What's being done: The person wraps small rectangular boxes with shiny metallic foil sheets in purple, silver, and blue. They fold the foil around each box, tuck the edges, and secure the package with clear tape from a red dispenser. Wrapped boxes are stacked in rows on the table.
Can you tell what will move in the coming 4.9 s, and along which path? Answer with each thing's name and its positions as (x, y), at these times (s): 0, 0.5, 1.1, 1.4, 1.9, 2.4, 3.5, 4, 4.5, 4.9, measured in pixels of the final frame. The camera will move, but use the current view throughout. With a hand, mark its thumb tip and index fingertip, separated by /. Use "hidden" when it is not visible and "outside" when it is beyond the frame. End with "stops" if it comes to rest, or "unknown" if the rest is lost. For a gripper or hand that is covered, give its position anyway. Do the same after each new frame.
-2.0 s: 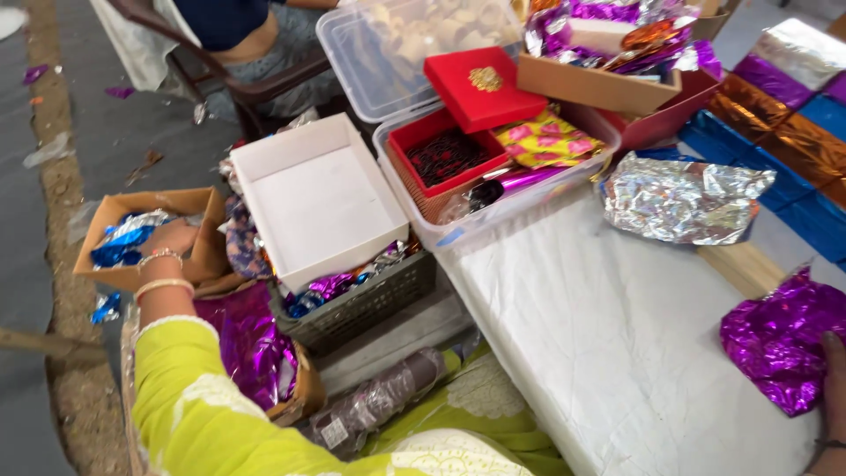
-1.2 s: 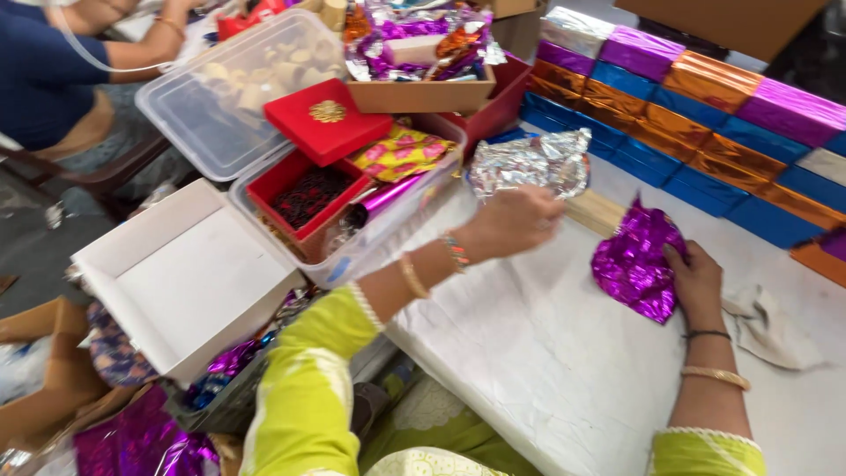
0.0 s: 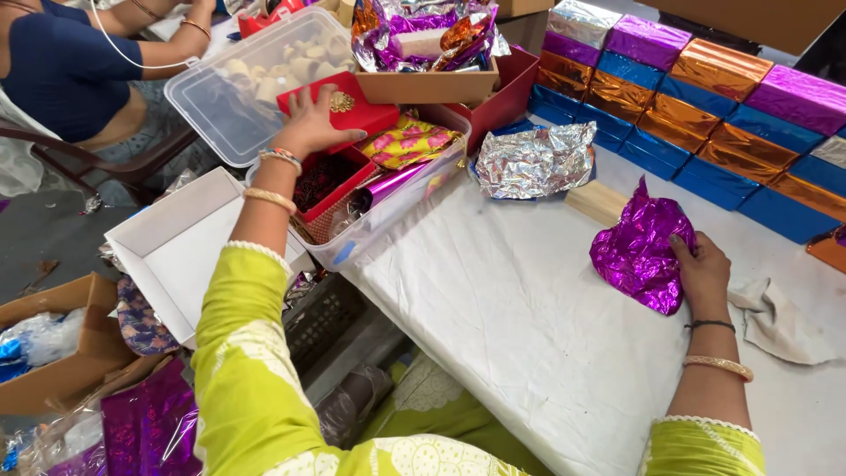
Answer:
red box lid with gold emblem: (340, 107) (343, 104) (332, 89) (298, 63) (403, 69) (570, 107) (552, 137) stops
purple foil sheet with silver back: (641, 249) (645, 246) (649, 250) (649, 250) (645, 245) (640, 243) (642, 244) (658, 233) stops
left hand: (360, 139)/(329, 84) (312, 95)/(293, 90) (294, 63)/(268, 56) (263, 41)/(235, 32) (345, 43)/(318, 14) (534, 80)/(516, 66) (527, 127)/(495, 113) (642, 193)/(640, 168) (643, 218)/(644, 189) (615, 201)/(646, 184)
right hand: (673, 236)/(676, 241) (676, 235)/(678, 239) (683, 239)/(684, 244) (682, 238)/(684, 242) (678, 235)/(680, 238) (673, 232)/(675, 236) (675, 234)/(676, 241) (702, 225)/(697, 218) (716, 223)/(704, 218) (714, 222)/(713, 218)

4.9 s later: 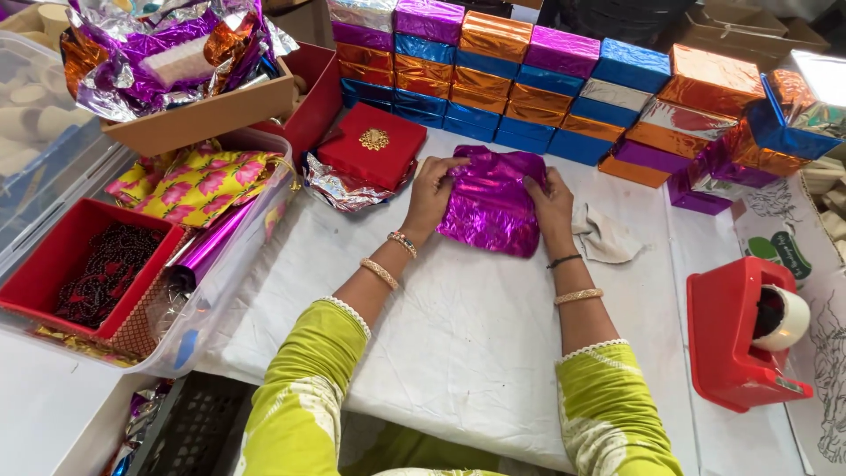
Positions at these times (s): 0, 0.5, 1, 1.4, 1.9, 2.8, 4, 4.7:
purple foil sheet with silver back: (492, 200) (486, 222) (488, 223) (502, 217) (501, 241) (508, 233) (501, 179) (490, 147)
left hand: (448, 183)/(467, 161) (462, 186)/(472, 168) (462, 186)/(468, 157) (478, 209)/(472, 155) (480, 216)/(487, 164) (483, 218)/(488, 192) (457, 185)/(467, 170) (460, 193)/(449, 132)
right hand: (527, 175)/(526, 172) (522, 173)/(522, 181) (533, 171)/(525, 176) (553, 167)/(546, 172) (505, 179)/(519, 158) (545, 163)/(548, 171) (590, 155)/(565, 165) (522, 182)/(525, 172)

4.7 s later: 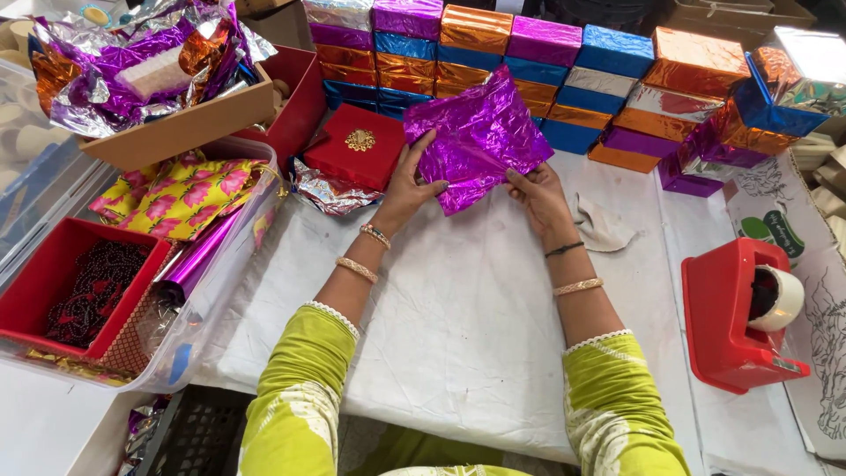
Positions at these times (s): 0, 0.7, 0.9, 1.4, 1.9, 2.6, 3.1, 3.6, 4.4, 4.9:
purple foil sheet with silver back: (476, 139) (510, 198) (496, 214) (500, 223) (494, 228) (501, 226) (500, 229) (496, 219) (489, 233) (498, 240)
left hand: (448, 187)/(434, 126) (485, 245)/(493, 246) (489, 280)/(519, 273) (500, 266)/(514, 232) (507, 255)/(491, 241) (490, 263)/(495, 224) (488, 264)/(497, 223) (449, 224)/(450, 211) (438, 228)/(441, 205) (446, 234)/(452, 230)
right hand: (509, 172)/(512, 162) (545, 169)/(539, 161) (520, 192)/(529, 165) (533, 193)/(542, 168) (523, 214)/(523, 174) (533, 200)/(538, 180) (495, 212)/(493, 193) (515, 218)/(518, 180) (512, 220)/(516, 190) (538, 228)/(513, 208)

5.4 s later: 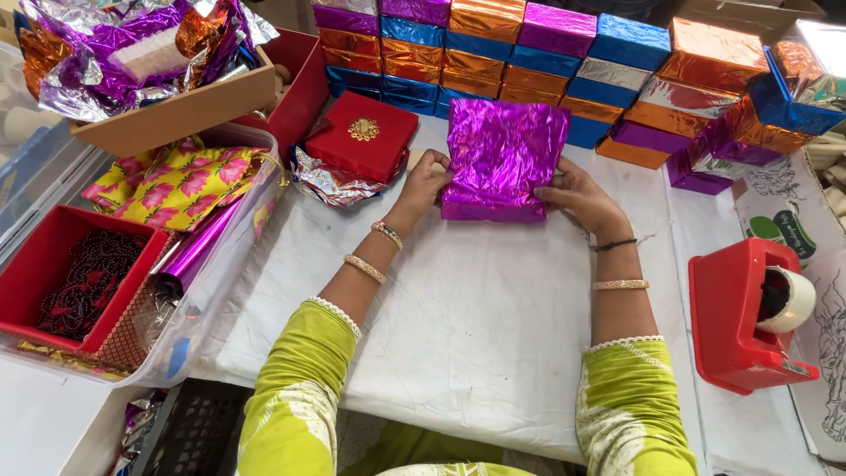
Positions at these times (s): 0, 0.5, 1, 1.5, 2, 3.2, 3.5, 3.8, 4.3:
purple foil sheet with silver back: (502, 160) (496, 203) (498, 211) (493, 212) (503, 220) (509, 209) (507, 193) stops
small pale wooden block: (419, 160) (419, 160) (419, 160) (406, 149) (479, 180) (525, 202) (529, 199) stops
left hand: (452, 174)/(451, 167) (454, 185)/(446, 162) (504, 263)/(516, 226) (503, 265)/(508, 213) (504, 268)/(493, 199) (489, 261)/(497, 227) (489, 218)/(486, 209) (492, 194)/(482, 186) (471, 205)/(474, 182)
right hand: (539, 187)/(532, 166) (531, 212)/(541, 223) (516, 162)/(526, 158) (430, 180)/(435, 144) (507, 200)/(512, 164) (514, 215)/(514, 190) (512, 211)/(515, 201) (516, 236)/(520, 200) (533, 212)/(535, 200)

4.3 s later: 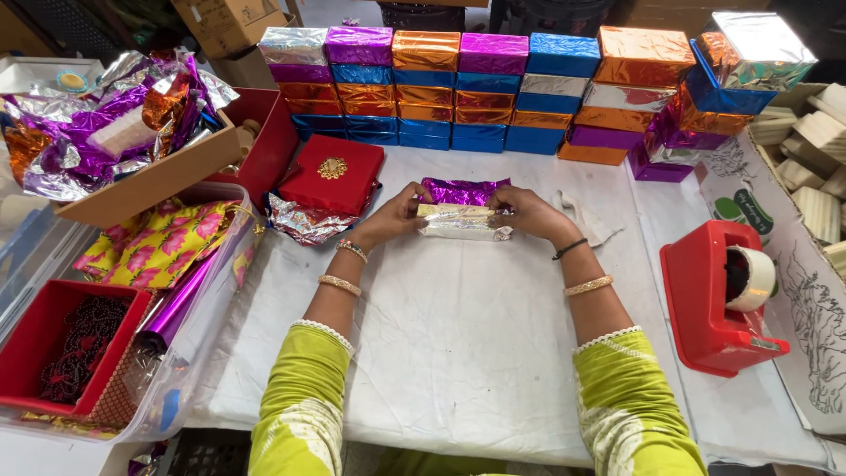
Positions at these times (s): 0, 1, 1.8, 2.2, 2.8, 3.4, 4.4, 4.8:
left hand: (431, 224)/(430, 202) (462, 234)/(471, 218) (462, 225)/(463, 197) (463, 226)/(460, 191) (461, 226)/(456, 209) (462, 227)/(455, 207) (456, 188)/(452, 179) (459, 202)/(456, 194)
right hand: (491, 222)/(492, 211) (494, 216)/(496, 210) (520, 214)/(514, 205) (468, 207)/(465, 199) (465, 211)/(466, 197) (481, 208)/(471, 195) (472, 228)/(463, 212) (474, 227)/(466, 212)

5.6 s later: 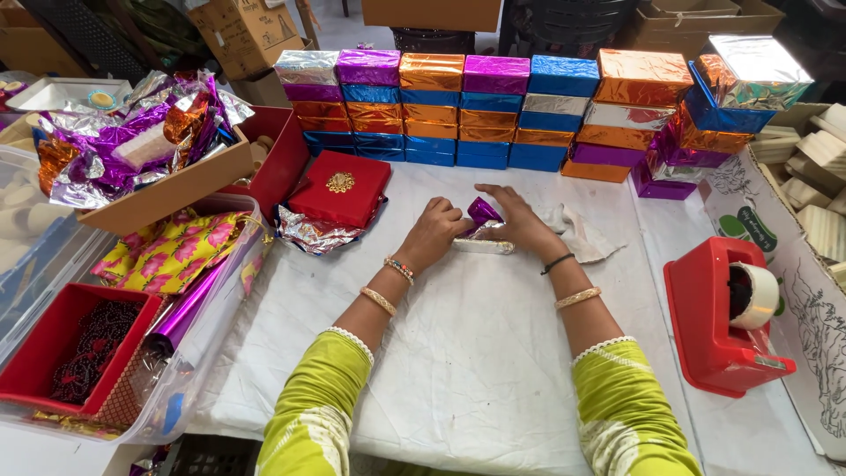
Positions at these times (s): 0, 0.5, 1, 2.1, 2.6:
purple foil sheet with silver back: (481, 227) (483, 229) (483, 233) (457, 234) (458, 235)
left hand: (460, 228)/(471, 226) (454, 227)/(469, 221) (459, 230)/(471, 227) (431, 220)/(440, 207) (425, 219)/(424, 215)
right hand: (483, 239)/(475, 190) (505, 206)/(500, 188) (519, 227)/(512, 225) (492, 245)/(469, 228) (493, 246)/(468, 227)

